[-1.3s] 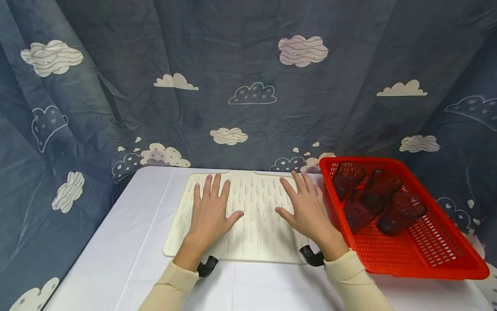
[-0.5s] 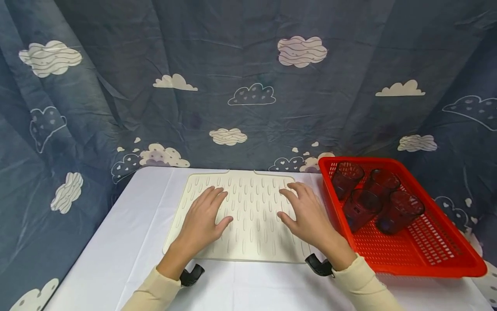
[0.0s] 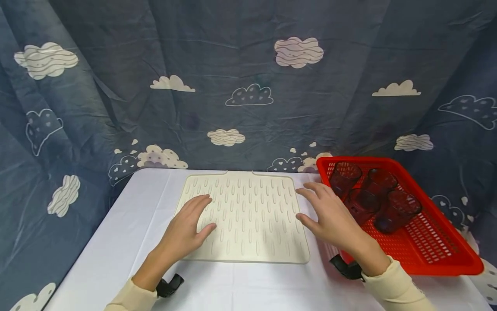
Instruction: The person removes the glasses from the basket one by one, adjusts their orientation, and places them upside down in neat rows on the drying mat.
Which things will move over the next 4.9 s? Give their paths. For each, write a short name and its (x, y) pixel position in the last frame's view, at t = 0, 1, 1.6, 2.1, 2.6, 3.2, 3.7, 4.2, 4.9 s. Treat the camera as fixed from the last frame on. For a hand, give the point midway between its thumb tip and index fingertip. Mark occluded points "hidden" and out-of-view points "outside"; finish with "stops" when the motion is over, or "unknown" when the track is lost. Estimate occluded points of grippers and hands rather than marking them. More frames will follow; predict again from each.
left hand: (221, 211) (202, 218) (186, 228) (189, 240) stops
right hand: (303, 203) (353, 194) (368, 192) (369, 192) (369, 194) (363, 196) (358, 201) stops

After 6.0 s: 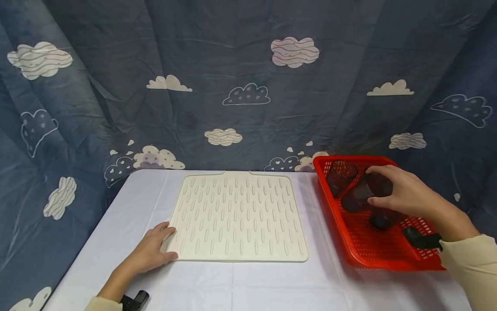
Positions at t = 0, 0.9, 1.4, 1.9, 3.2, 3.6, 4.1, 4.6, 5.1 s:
smoky blue drinking glass: (366, 193) (366, 180) (361, 176) (335, 174) (260, 198) (249, 203) (240, 212) (239, 213) (236, 214)
left hand: (185, 241) (209, 217) (213, 218) (215, 218) (233, 213) (235, 211) (236, 214) (234, 214) (229, 213)
right hand: (370, 187) (373, 176) (369, 172) (344, 172) (277, 194) (267, 200) (258, 204) stops

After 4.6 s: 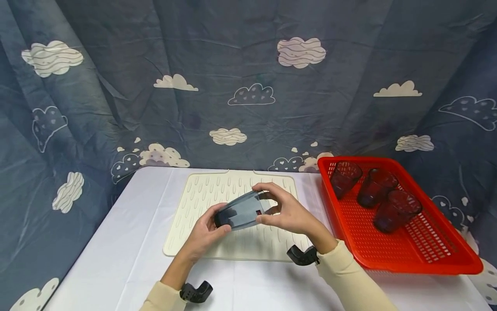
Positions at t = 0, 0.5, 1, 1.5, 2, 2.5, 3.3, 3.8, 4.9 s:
smoky blue drinking glass: (242, 212) (239, 213) (240, 210) (233, 208) (204, 192) (195, 173) (193, 162) (197, 165) (199, 174)
left hand: (237, 213) (233, 211) (230, 204) (226, 196) (206, 181) (201, 163) (200, 150) (202, 153) (206, 162)
right hand: (260, 203) (260, 207) (260, 208) (259, 210) (277, 215) (283, 220) (283, 222) stops

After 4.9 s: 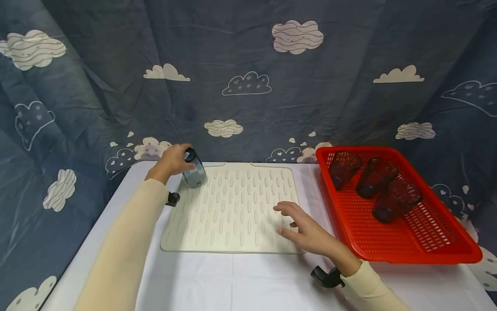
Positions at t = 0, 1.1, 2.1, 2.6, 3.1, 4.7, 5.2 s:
left hand: (201, 156) (204, 157) (209, 161) (217, 194) (218, 199) (226, 202) (227, 204)
right hand: (281, 218) (283, 223) (291, 221) (330, 208) (375, 177) (401, 189) unknown

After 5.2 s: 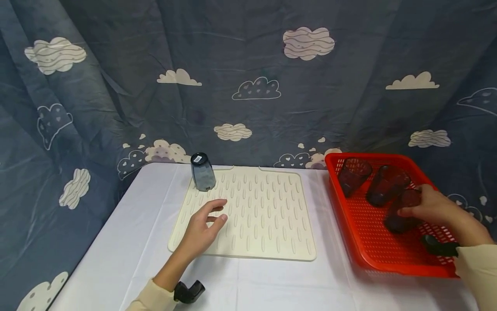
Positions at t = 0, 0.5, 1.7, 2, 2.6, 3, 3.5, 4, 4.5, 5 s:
smoky blue drinking glass: (409, 208) (411, 206) (362, 175) (334, 187) (279, 203) (261, 205) (259, 210) (257, 206) stops
left hand: (234, 207) (232, 209) (232, 205) (234, 202) (247, 206) (247, 208) (252, 208) (250, 200) (250, 195) (256, 191)

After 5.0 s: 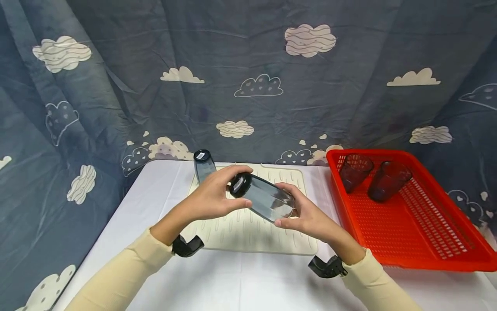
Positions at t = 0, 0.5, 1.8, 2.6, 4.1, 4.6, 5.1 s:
smoky blue drinking glass: (262, 196) (252, 182) (235, 162) (236, 169) (241, 170) stops
left hand: (259, 186) (256, 171) (244, 152) (246, 157) (252, 160) stops
right hand: (281, 202) (295, 204) (335, 201) (333, 203) (336, 201) (336, 204) (333, 205)

